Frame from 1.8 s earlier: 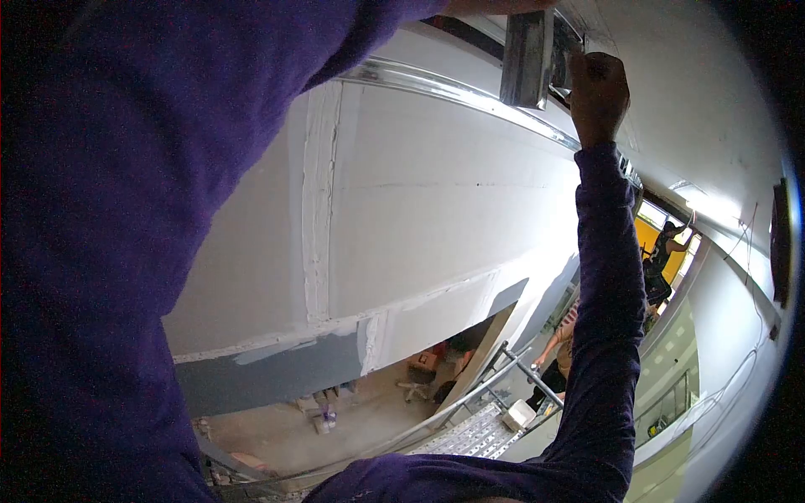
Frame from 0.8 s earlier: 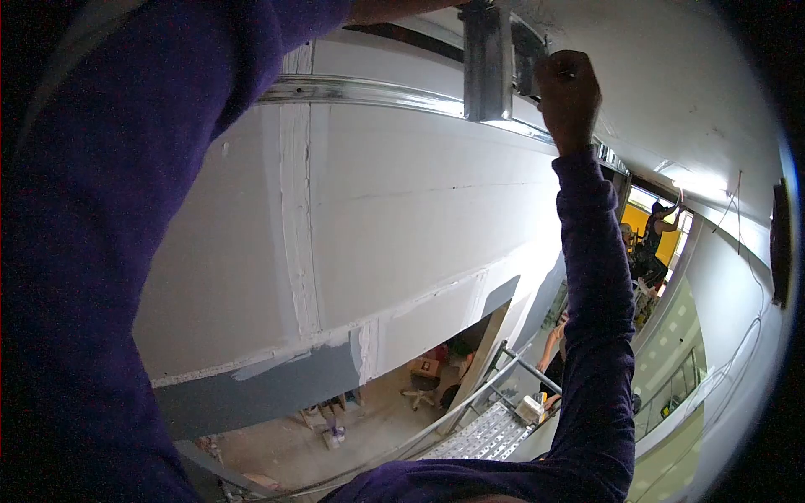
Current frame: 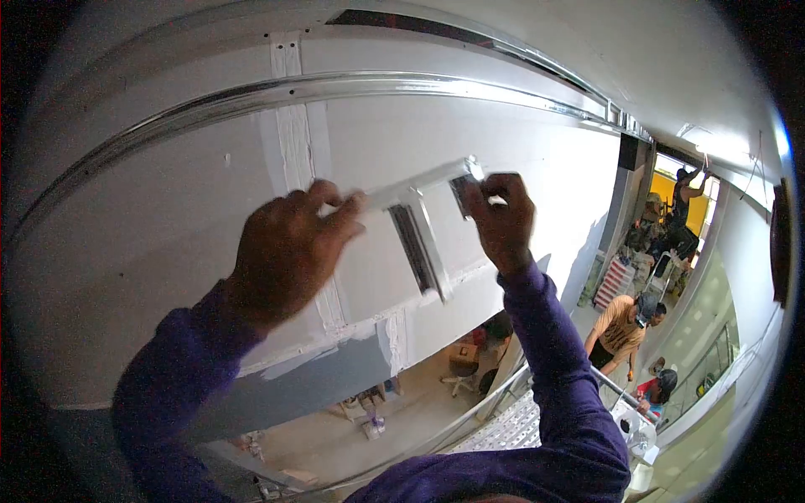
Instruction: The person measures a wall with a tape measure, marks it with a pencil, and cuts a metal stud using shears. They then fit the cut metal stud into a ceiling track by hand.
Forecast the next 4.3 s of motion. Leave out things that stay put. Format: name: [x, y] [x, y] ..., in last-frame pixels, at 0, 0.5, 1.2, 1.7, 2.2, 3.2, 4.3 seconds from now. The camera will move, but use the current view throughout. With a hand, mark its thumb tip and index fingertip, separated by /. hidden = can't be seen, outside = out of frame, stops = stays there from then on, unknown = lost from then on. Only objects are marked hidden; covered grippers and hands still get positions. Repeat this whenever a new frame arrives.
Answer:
F-shaped metal stud bracket: [415, 214] [366, 70] [363, 13] [366, 11] [365, 11] [497, 431] [508, 437]
left hand: [350, 229]/[348, 201] [271, 56]/[267, 41] outside outside outside [480, 449]/[503, 450] [511, 452]/[502, 448]
right hand: [471, 182]/[487, 184] [439, 68]/[439, 59] [437, 29]/[440, 16] [453, 21]/[449, 11] [429, 35]/[444, 15] [514, 421]/[515, 422] outside

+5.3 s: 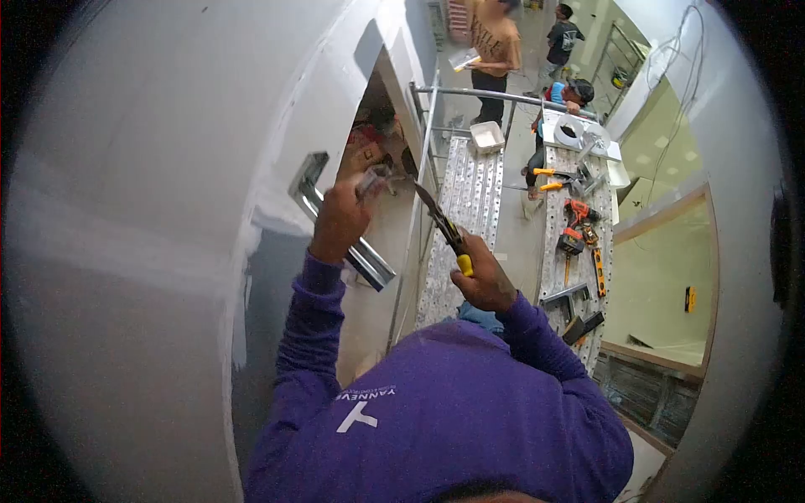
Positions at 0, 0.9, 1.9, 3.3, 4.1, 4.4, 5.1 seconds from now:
F-shaped metal stud bracket: [337, 224] [299, 275] [348, 290] [349, 345] [365, 337] [362, 288] [410, 283]
yellow and black tin snips: [448, 231] [409, 279] [424, 276] [433, 284] [436, 245] [497, 283] [576, 276]
left hand: [383, 182]/[370, 191] [354, 242]/[343, 228] [392, 256]/[368, 255] [385, 331]/[379, 320] [358, 294]/[378, 304] [357, 265]/[358, 262] [410, 263]/[408, 274]
right hand: [459, 273]/[460, 233] [426, 319]/[425, 268] [437, 307]/[438, 285] [458, 307]/[439, 276] [472, 264]/[455, 246] [504, 298]/[509, 291] [573, 266]/[594, 277]

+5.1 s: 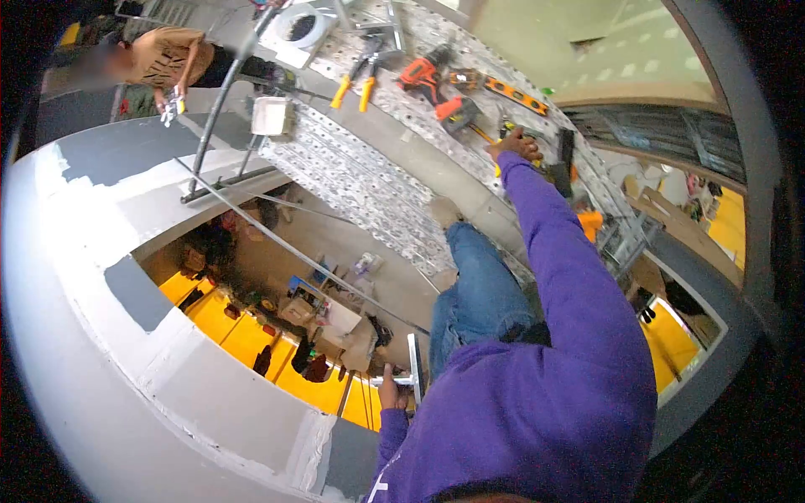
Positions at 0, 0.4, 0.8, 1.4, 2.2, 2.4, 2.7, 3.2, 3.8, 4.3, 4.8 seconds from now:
F-shaped metal stud bracket: [405, 375] [358, 358] [343, 322] [423, 301] [367, 297] [344, 328] [330, 308] [349, 309] [364, 363] outside outside
small thin metal pin tool: hidden hidden hidden hidden hidden hidden hidden hidden hidden [345, 360] [433, 451]
left hand: [385, 366]/[395, 368] [326, 352]/[346, 350] [301, 319]/[322, 314] [353, 330]/[348, 295] [363, 318]/[358, 313] [342, 341]/[334, 336] [323, 335]/[318, 328] [356, 335]/[346, 332] [379, 377]/[369, 371] outside outside
right hand: [491, 150]/[524, 129] [467, 164]/[491, 135] [364, 339]/[362, 298] [457, 326]/[429, 333] [520, 236]/[516, 240] [587, 240]/[586, 243] [610, 242]/[613, 244] [621, 248]/[626, 241] [492, 227]/[500, 204] [365, 353]/[359, 352] [447, 444]/[439, 449]

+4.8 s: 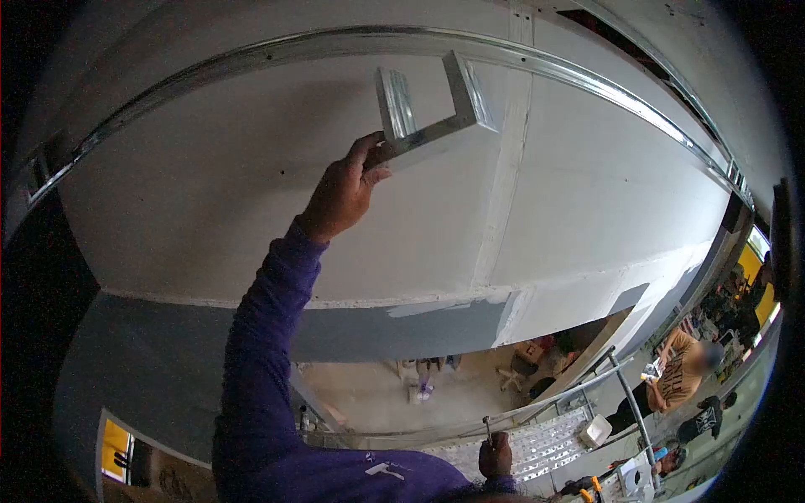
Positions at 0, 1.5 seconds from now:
F-shaped metal stud bracket: [428, 116] [495, 437]
left hand: [386, 168]/[384, 143] [492, 436]/[484, 434]
right hand: [486, 444]/[494, 439] outside

